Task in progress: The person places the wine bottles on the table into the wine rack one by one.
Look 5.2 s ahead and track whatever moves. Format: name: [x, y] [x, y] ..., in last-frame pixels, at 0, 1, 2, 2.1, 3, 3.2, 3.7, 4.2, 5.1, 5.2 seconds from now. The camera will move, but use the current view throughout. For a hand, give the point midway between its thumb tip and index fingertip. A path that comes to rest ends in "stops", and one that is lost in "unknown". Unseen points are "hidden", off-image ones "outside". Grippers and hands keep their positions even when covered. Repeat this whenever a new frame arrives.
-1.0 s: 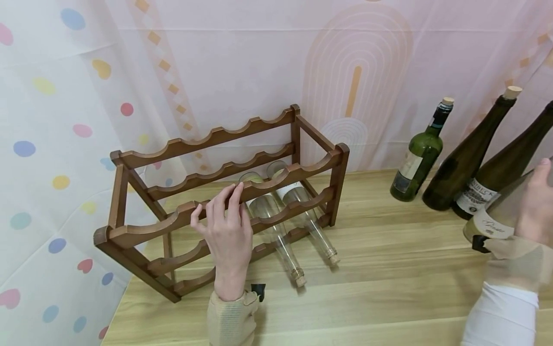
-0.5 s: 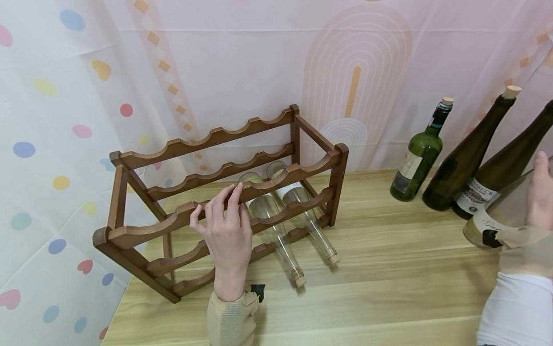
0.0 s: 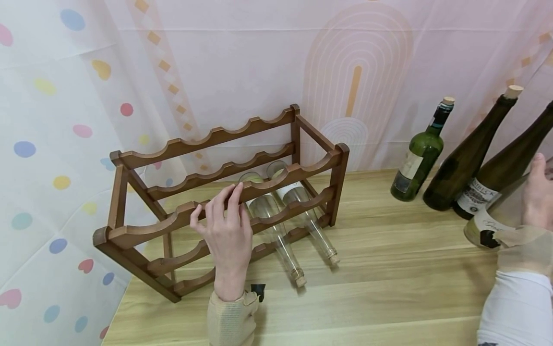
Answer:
clear glass wine bottle with white label and cork: [512, 207] [505, 199] [450, 197] [446, 199] [403, 215] [397, 218] [387, 221] [384, 222] [349, 213] [347, 213]
right hand: [525, 157] [517, 158] [495, 160] unknown

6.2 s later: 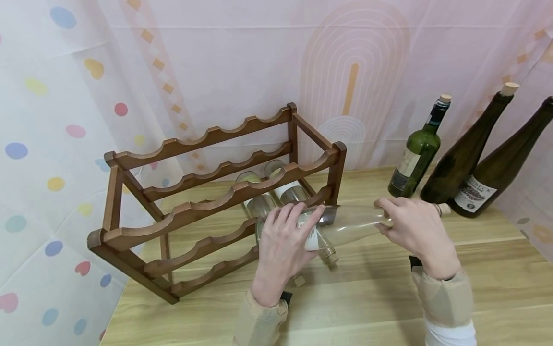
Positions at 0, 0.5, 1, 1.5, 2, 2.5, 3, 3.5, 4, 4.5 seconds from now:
clear glass wine bottle with white label and cork: [337, 226] [329, 234] [315, 261] [305, 269] [298, 273] [289, 274] [273, 275] [256, 269] [244, 258] [237, 246]
left hand: [307, 225] [303, 234] [224, 198] [209, 200] [209, 205] stops
right hand: [365, 215] [367, 227] [355, 248] [348, 272] [336, 287] [326, 292] [301, 302] [277, 301] [255, 296] [240, 284]

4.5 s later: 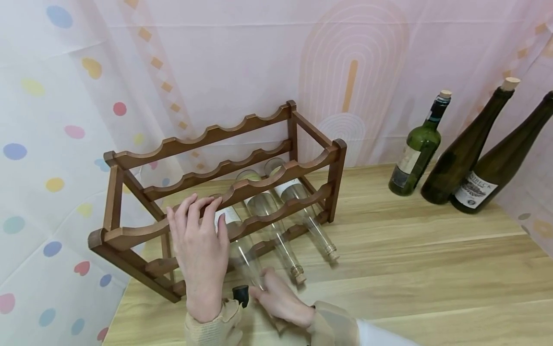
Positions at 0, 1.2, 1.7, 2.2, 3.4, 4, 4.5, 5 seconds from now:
clear glass wine bottle with white label and cork: [238, 245] [233, 235] stops
right hand: [242, 282] [228, 265] [231, 277] [233, 278] [237, 273] [241, 267] [298, 217] [387, 152]

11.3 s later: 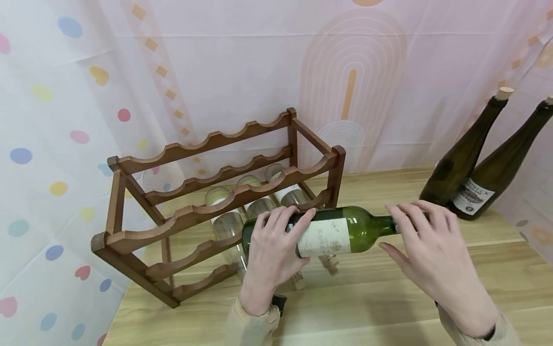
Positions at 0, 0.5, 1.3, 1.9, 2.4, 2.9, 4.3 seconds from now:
green wine bottle with cream label and black neck foil: [335, 232] [339, 240] [329, 253] [309, 276] [290, 290] [273, 308] [241, 335]
left hand: [300, 233] [300, 236] [296, 248] [259, 223] [192, 215] [189, 218] [189, 220]
right hand: [369, 222] [362, 239] [351, 259] [331, 281] [318, 294] [303, 316] outside

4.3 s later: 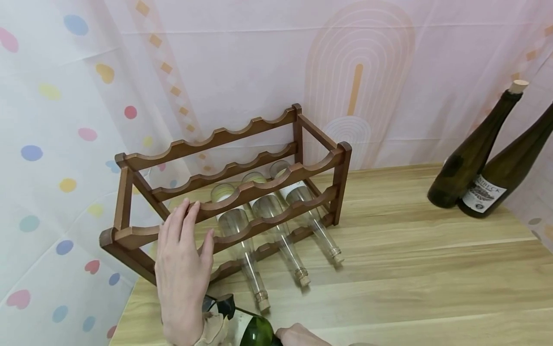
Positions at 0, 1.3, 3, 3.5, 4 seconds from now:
green wine bottle with cream label and black neck foil: [246, 330] [248, 313] hidden hidden [206, 253]

